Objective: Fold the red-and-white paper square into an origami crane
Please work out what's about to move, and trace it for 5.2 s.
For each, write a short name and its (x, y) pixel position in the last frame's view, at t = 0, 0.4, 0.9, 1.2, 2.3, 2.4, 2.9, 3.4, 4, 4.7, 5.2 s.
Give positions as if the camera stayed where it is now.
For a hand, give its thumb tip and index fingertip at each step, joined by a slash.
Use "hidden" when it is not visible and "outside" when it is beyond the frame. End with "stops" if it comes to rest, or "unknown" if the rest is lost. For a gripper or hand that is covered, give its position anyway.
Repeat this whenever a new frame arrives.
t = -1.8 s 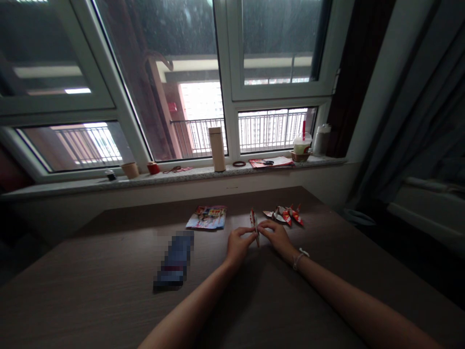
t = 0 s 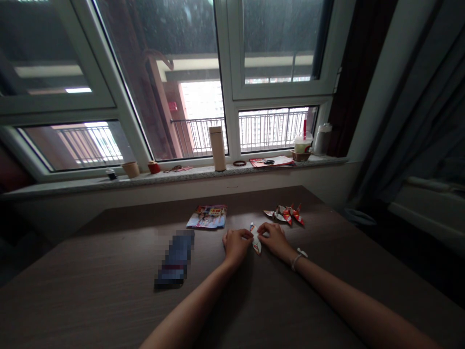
left hand: (252, 239)/(254, 237) (253, 240)/(254, 237) (253, 240)/(255, 235) (254, 240)/(255, 232) (253, 238)/(253, 230) (252, 236)/(253, 229) (252, 235)/(251, 225) (252, 241)/(255, 236) (253, 236)/(253, 227) (251, 237)/(248, 233) (253, 239)/(252, 239)

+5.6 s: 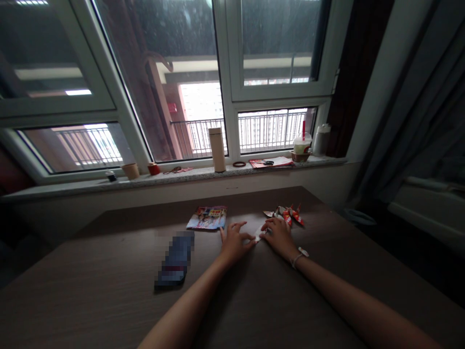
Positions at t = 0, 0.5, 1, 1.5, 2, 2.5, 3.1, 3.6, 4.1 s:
left hand: (255, 242)/(255, 241) (257, 245)/(256, 241) (256, 245)/(254, 240) (256, 244)/(256, 236) (257, 244)/(255, 234) (256, 244)/(253, 231) (252, 239)/(252, 235) (251, 236)/(251, 232) (251, 234)/(249, 228)
right hand: (262, 233)/(261, 231) (261, 234)/(260, 233) (260, 235)/(260, 237) (259, 237)/(259, 238) (258, 241)/(259, 239) stops

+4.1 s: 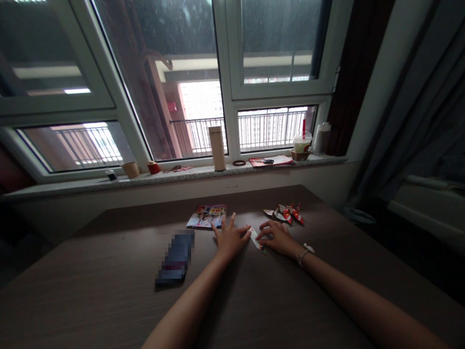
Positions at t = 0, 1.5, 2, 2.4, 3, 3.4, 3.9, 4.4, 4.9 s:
left hand: (251, 233)/(249, 226) (249, 231)/(248, 223) (250, 235)/(251, 230) (248, 231)/(248, 225) (250, 240)/(251, 236) (250, 241)/(251, 236) (250, 242)/(252, 237) stops

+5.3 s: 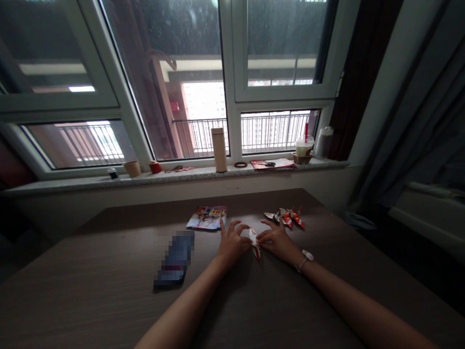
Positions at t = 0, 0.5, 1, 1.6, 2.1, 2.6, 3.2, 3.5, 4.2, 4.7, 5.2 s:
left hand: (250, 244)/(253, 246) (252, 241)/(253, 242) (250, 238)/(250, 241) (250, 238)/(251, 242) (251, 239)/(248, 239) (251, 239)/(250, 237) (251, 239)/(251, 237) (251, 238)/(251, 236) stops
right hand: (259, 243)/(256, 246) (258, 238)/(257, 240) stops

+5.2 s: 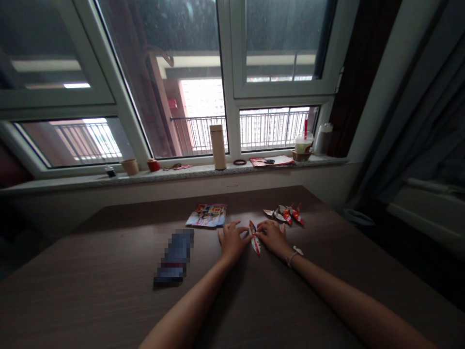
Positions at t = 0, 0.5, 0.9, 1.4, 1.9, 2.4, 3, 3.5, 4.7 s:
right hand: (257, 232)/(257, 234) (257, 233)/(256, 230) (256, 233)/(255, 233) (255, 233)/(253, 231) (254, 233)/(251, 226) (256, 233)/(254, 228) (253, 234)/(255, 229) (254, 234)/(256, 231) (257, 233)/(256, 234)

